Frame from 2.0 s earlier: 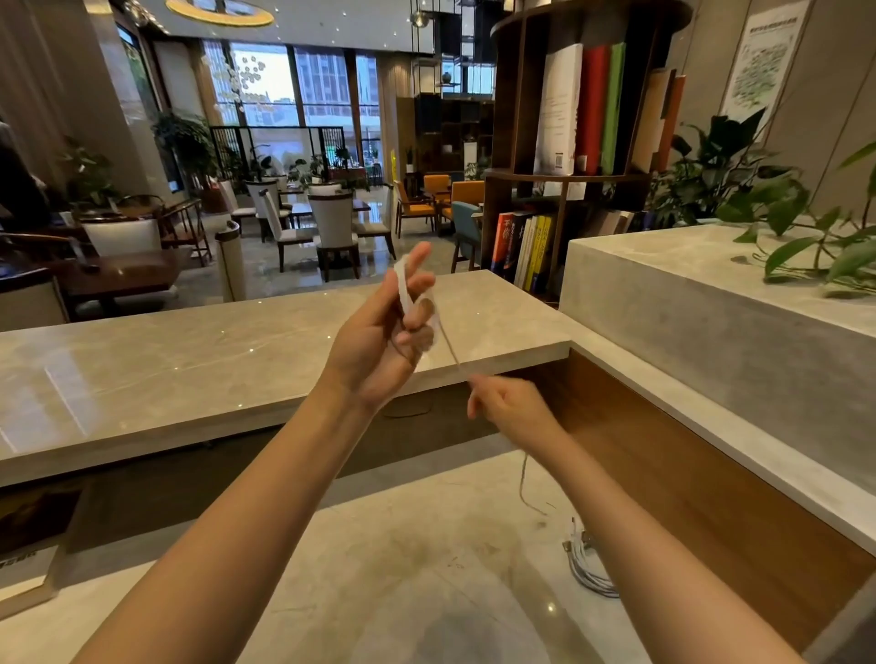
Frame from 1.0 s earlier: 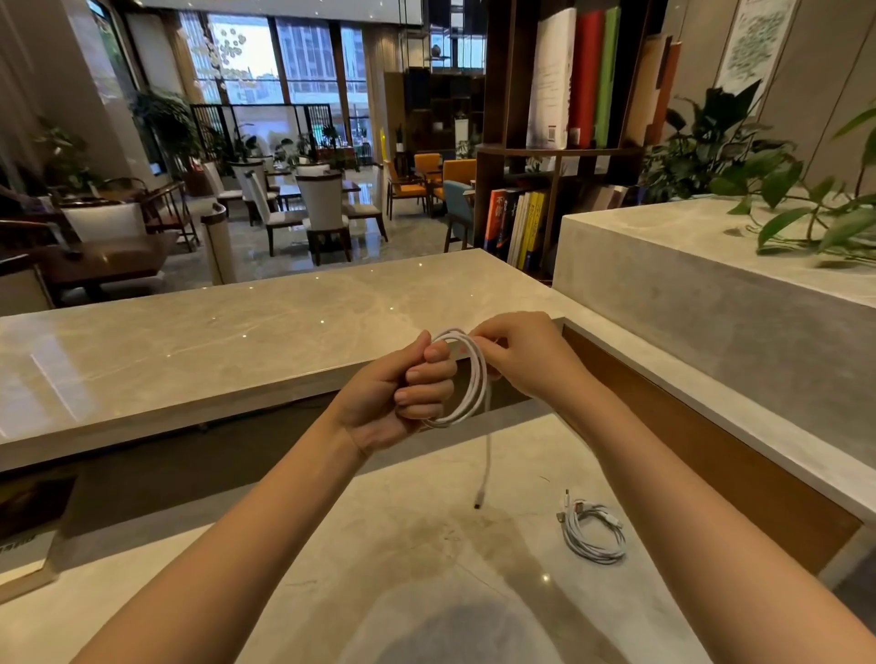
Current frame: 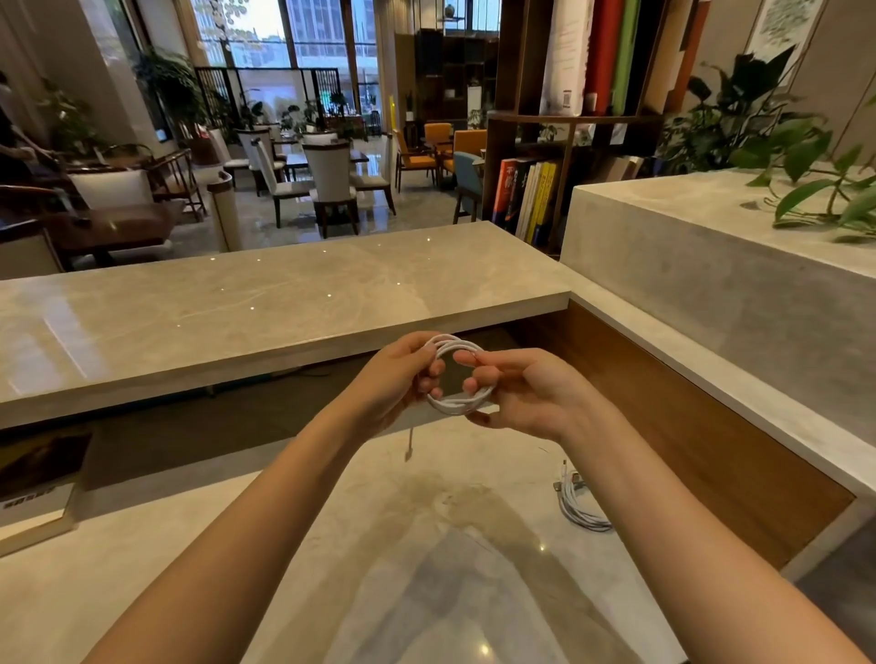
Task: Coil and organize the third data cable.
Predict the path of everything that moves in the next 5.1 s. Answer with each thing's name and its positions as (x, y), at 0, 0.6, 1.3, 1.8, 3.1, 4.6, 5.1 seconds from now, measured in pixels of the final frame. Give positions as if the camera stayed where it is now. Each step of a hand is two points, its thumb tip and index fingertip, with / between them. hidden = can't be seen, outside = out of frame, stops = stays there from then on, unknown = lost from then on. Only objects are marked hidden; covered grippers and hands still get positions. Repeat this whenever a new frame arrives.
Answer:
white data cable: (456, 375) (457, 379) (439, 375) (453, 398) (481, 379) (456, 420) (442, 412)
left hand: (436, 342)/(462, 343) (435, 356)/(452, 346) (420, 344)/(432, 332) (431, 374)/(442, 357) (399, 369)/(414, 364) (446, 396)/(462, 400) (430, 387)/(456, 385)
right hand: (469, 360)/(457, 362) (509, 351)/(492, 350) (474, 413)/(471, 430) (463, 395)/(453, 385) (498, 370)/(482, 380) (442, 395)/(460, 421) (498, 351)/(482, 365)

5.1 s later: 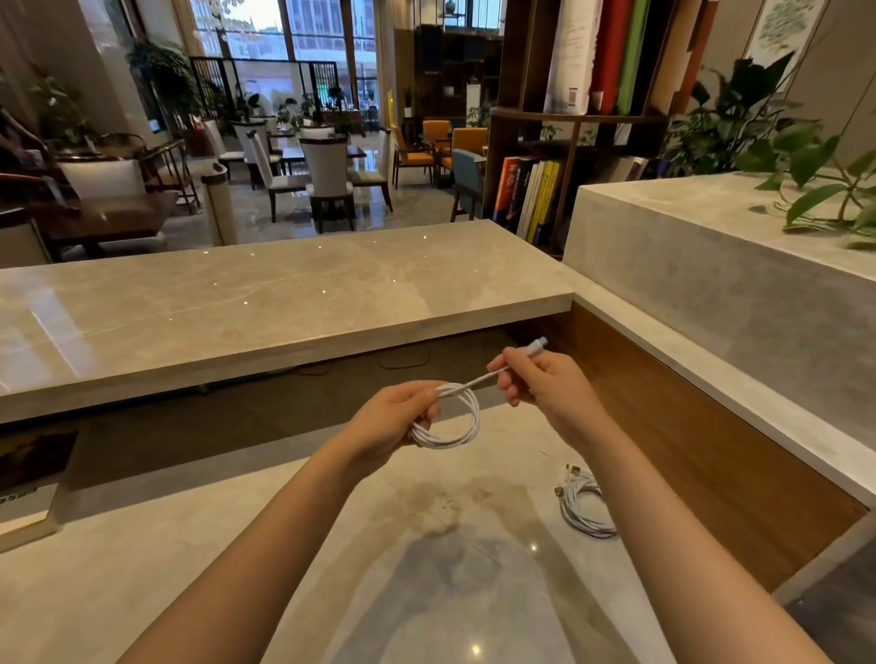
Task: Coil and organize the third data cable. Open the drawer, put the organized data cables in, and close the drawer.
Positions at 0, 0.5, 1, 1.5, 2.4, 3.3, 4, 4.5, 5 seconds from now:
white data cable: (445, 415) (453, 392) (481, 374) (504, 394) (589, 446) (593, 506) (588, 523) (552, 633) outside
bundle of coiled white cables: (587, 504) (587, 504) (587, 504) (587, 504) (587, 504) (592, 514) (589, 532) (554, 648) outside
left hand: (433, 389)/(459, 387) (446, 370)/(464, 352) (467, 342)/(488, 335) (490, 371)/(509, 358) (574, 430)/(589, 431) (568, 480)/(562, 482) (576, 499)/(560, 466) (551, 594)/(541, 588) outside
right hand: (505, 353)/(487, 367) (487, 414)/(486, 405) (493, 370)/(482, 371) (512, 398)/(502, 391) (611, 445)/(606, 433) (614, 494)/(605, 499) (602, 521)/(597, 501) (575, 625)/(564, 588) outside

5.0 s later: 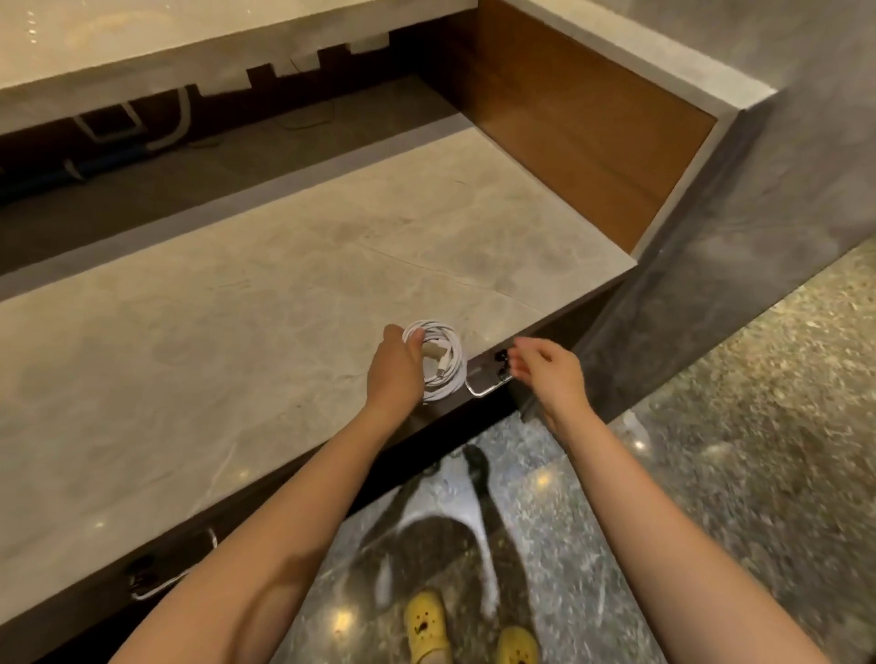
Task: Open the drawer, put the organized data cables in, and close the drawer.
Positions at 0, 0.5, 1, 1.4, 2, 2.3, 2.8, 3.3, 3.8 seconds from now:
white data cable: (435, 359) (436, 361) (434, 359) (438, 359) (506, 445) (503, 453) (473, 407) hidden hidden
bundle of coiled white cables: (438, 366) (441, 367) (439, 365) (442, 366) (508, 451) (505, 461) (463, 419) hidden hidden
wooden drawer with metal handle: (493, 372) (494, 369) (523, 403) (573, 449) (587, 485) (587, 495) (544, 432) (515, 392) (496, 367)
left hand: (415, 325)/(408, 341) (420, 331)/(408, 344) (420, 332)/(407, 342) (423, 335)/(407, 344) (496, 418)/(483, 417) (500, 432)/(466, 406) (491, 449)/(496, 409) (448, 369)/(445, 330) (432, 362)/(421, 326)
right hand: (520, 346)/(509, 349) (501, 376)/(494, 372) (530, 417)/(523, 411) (600, 397)/(594, 372) (568, 493)/(571, 460) (569, 498)/(578, 469) (565, 393)/(559, 388) (509, 414)/(501, 412) (489, 387)/(482, 386)

